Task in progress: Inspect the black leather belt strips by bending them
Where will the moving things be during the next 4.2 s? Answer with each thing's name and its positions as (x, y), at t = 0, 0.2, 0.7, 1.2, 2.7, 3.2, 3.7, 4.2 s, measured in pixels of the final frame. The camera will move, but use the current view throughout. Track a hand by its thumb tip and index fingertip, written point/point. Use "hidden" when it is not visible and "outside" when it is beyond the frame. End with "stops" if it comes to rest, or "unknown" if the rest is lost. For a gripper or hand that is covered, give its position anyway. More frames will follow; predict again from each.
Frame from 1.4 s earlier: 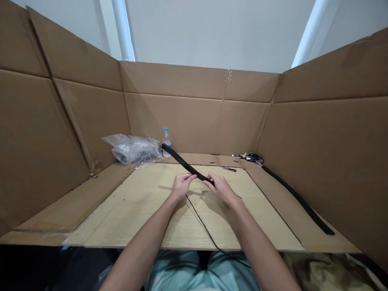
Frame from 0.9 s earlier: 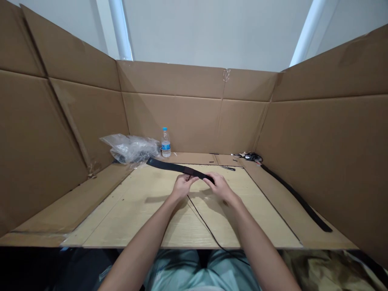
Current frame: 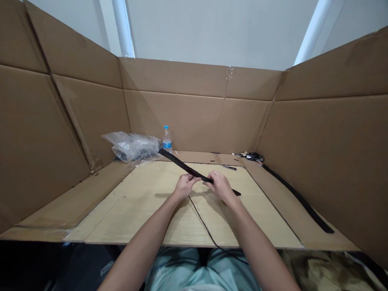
left hand: (200, 179)/(201, 180) (197, 175)/(198, 180) (198, 176)/(195, 184) (201, 179)/(198, 185) (201, 181)/(197, 189) (201, 181)/(198, 185) stops

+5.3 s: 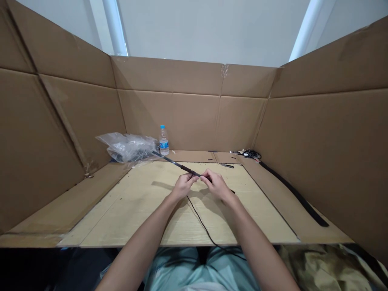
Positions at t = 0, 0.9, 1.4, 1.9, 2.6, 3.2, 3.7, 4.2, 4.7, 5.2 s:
left hand: (199, 177)/(197, 181) (198, 171)/(196, 176) (200, 174)/(198, 178) (200, 173)/(199, 179) (200, 172)/(198, 175) (198, 171)/(195, 174) (197, 171)/(192, 173) stops
right hand: (201, 178)/(201, 180) (197, 179)/(205, 178) (197, 171)/(196, 178) (198, 170)/(200, 183) (198, 169)/(199, 180) (197, 168)/(199, 181) (194, 177)/(194, 179) (194, 170)/(198, 174) (193, 165)/(196, 176) (194, 178)/(191, 169)

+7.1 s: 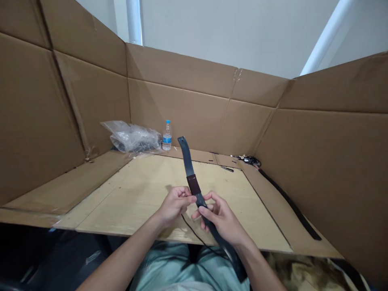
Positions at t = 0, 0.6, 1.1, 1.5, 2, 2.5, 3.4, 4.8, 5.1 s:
black strip with brown wrapped section: (200, 200) (199, 217) (196, 216) (197, 214) (200, 216) (200, 219) (199, 214) (200, 213) (198, 220)
thin dark cord: (191, 229) (188, 239) (189, 240) (188, 238) (188, 241) stops
left hand: (198, 197)/(188, 200) (201, 220)/(196, 218) (202, 226)/(198, 213) (198, 215)/(183, 218) (200, 216)/(187, 219) (201, 219)/(188, 222) (199, 213)/(185, 222) (200, 214)/(188, 221) (203, 232)/(194, 224)
right hand: (201, 208)/(203, 203) (197, 243)/(202, 234) (200, 244)/(199, 226) (205, 235)/(206, 232) (199, 235)/(206, 229) (197, 246)/(203, 236) (204, 232)/(211, 232) (210, 225)/(210, 231) (200, 251)/(200, 230)

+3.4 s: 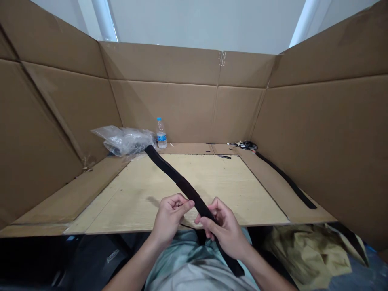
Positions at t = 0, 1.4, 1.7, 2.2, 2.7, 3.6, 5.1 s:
left hand: (195, 201)/(184, 211) (196, 201)/(187, 209) (199, 217)/(192, 211) (200, 210)/(190, 211) (198, 206)/(188, 213) (202, 210)/(193, 209) (200, 211)/(191, 208)
right hand: (201, 216)/(209, 216) (205, 209)/(208, 215) (198, 233)/(198, 215) (204, 219)/(204, 213) (206, 216)/(210, 217) (200, 214)/(197, 205) (192, 227)/(195, 217)

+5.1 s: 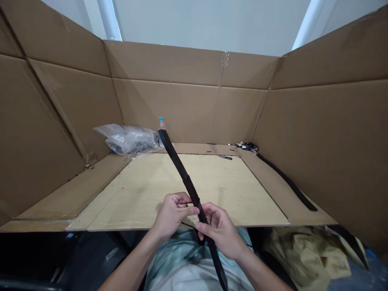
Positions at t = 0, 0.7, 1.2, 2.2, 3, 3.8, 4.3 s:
black strip with brown wrapped section: (198, 206) (189, 221) (186, 226) (197, 203) (198, 203) (202, 207) (204, 205)
thin dark cord: (189, 226) (196, 213) (197, 215) (191, 228) (192, 229) stops
left hand: (202, 211)/(192, 207) (195, 205)/(191, 210) (200, 207)/(194, 211) (205, 217)/(203, 211) (204, 211)/(198, 212) (205, 218)/(200, 215) (206, 212)/(199, 216)
right hand: (194, 226)/(197, 216) (202, 229)/(205, 227) (198, 236)/(202, 235) (200, 222)/(205, 219) (199, 223)/(207, 217) (201, 232)/(215, 221) (209, 205)/(213, 221)

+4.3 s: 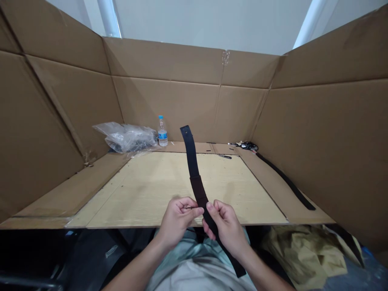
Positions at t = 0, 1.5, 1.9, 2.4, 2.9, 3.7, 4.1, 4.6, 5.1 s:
thin dark cord: (192, 228) (191, 227) (193, 210) (193, 211) (189, 206) (193, 224) (190, 225) stops
left hand: (205, 209)/(197, 214) (202, 203)/(191, 208) (204, 216)/(204, 212) (206, 216)/(204, 214) (205, 215)/(198, 208) (202, 206)/(192, 213) (202, 203)/(190, 206) (202, 209)/(200, 209) (205, 219)/(201, 207)
right hand: (208, 203)/(212, 218) (206, 205)/(199, 221) (200, 220)/(204, 216) (208, 203)/(209, 218) (201, 218)/(200, 206) (207, 201)/(205, 216) (203, 209)/(201, 206) (199, 216)/(208, 215) (198, 226)/(197, 214)

